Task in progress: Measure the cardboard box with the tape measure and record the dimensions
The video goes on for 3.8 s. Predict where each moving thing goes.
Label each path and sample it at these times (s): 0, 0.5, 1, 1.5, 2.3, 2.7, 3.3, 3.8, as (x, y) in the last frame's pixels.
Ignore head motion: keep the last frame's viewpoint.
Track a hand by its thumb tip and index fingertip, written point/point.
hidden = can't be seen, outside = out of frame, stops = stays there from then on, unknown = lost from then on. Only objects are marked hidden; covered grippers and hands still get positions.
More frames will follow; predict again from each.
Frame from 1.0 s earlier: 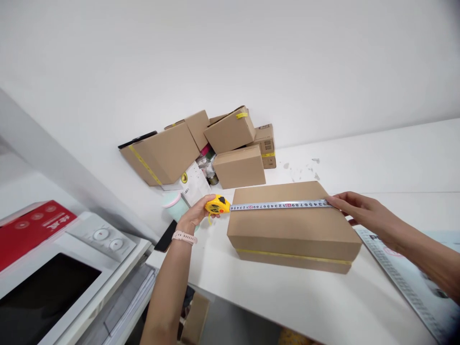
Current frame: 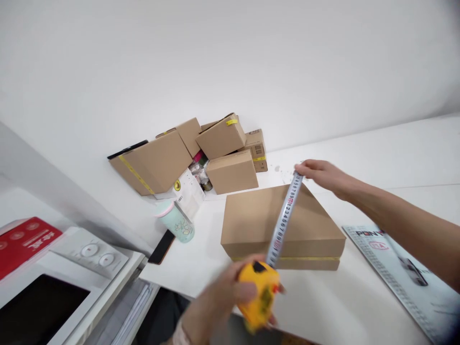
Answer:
yellow tape measure: (257, 292) (312, 306) (310, 310) (221, 287) (230, 248) (237, 234) (363, 326) (369, 326)
cardboard box with yellow tape seam: (279, 228) (279, 228) (279, 228) (279, 228) (303, 225) (294, 206) stops
left hand: (256, 281)/(270, 258) (289, 288)/(309, 281) (295, 299)/(311, 293) (222, 289)/(211, 260) (227, 241)/(227, 227) (242, 229)/(233, 214) outside/(344, 293) (378, 334)/(354, 298)

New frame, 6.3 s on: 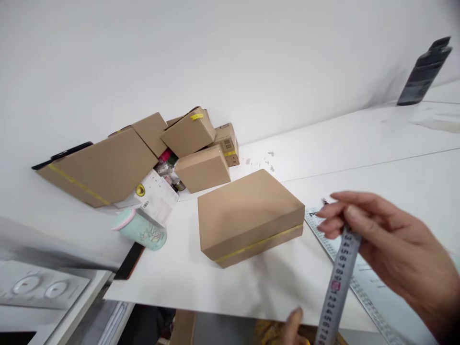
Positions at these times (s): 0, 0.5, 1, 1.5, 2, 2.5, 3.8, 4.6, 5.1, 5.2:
yellow tape measure: (327, 331) (304, 335) (239, 280) (223, 213) (217, 216) stops
black and clear pen: (341, 247) (341, 247) (341, 247) (346, 209) (361, 198) (346, 194) stops
right hand: (342, 211)/(328, 204) outside/(278, 299) (339, 213)/(343, 214) (340, 201)/(327, 200) (335, 196)/(327, 207) (317, 209)/(326, 215) (321, 214)/(331, 222) stops

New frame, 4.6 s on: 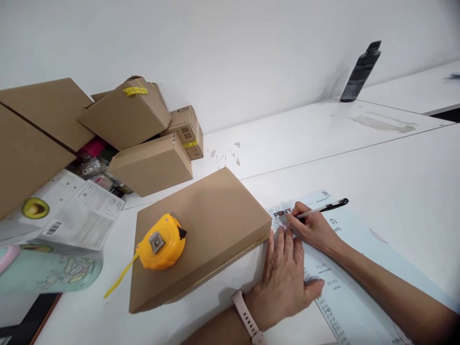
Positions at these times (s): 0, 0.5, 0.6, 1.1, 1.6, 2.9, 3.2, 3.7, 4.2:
black and clear pen: (318, 211) (318, 209) (317, 209) (317, 208) (317, 208) (322, 206) (320, 208) (319, 207) (317, 224)
right hand: (285, 214)/(294, 221) (286, 215)/(295, 221) (286, 214)/(295, 221) (287, 214)/(297, 220) (287, 214)/(296, 220) (291, 212)/(300, 220) (288, 213)/(298, 220) (289, 213)/(299, 220) (302, 211)/(291, 205)

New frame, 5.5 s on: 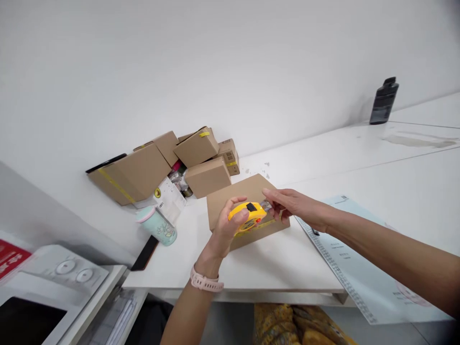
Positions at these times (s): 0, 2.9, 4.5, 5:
yellow tape measure: (247, 216) (192, 207) (288, 250) (239, 259)
left hand: (249, 207)/(247, 199) (192, 199)/(199, 196) (269, 227)/(278, 230) unknown
right hand: (258, 190)/(271, 210) (263, 180)/(275, 194) (240, 178)/(253, 181) (260, 165)/(258, 174)

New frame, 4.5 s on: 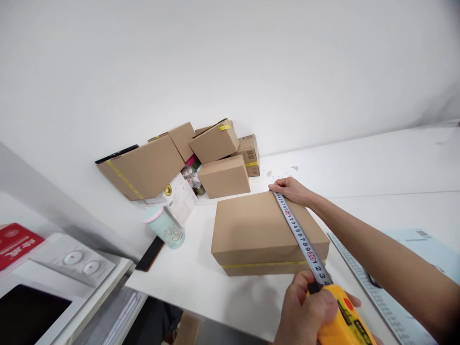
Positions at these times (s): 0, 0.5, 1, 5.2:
yellow tape measure: (339, 316) (263, 303) (206, 293) hidden
right hand: (265, 187)/(283, 193) (296, 173)/(290, 183) (314, 234)/(306, 216) (384, 244)/(398, 258)

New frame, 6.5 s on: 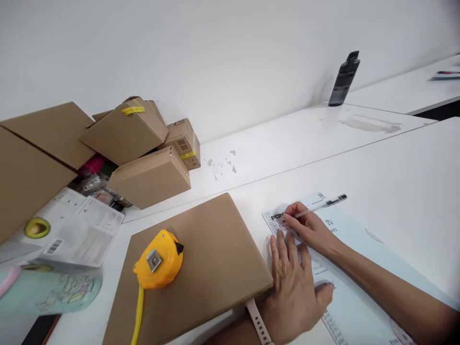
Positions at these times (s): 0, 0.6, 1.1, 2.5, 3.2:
right hand: (283, 214)/(287, 220) (283, 219)/(294, 227) (282, 221)/(293, 228) (284, 219)/(294, 227) (286, 219)/(296, 226)

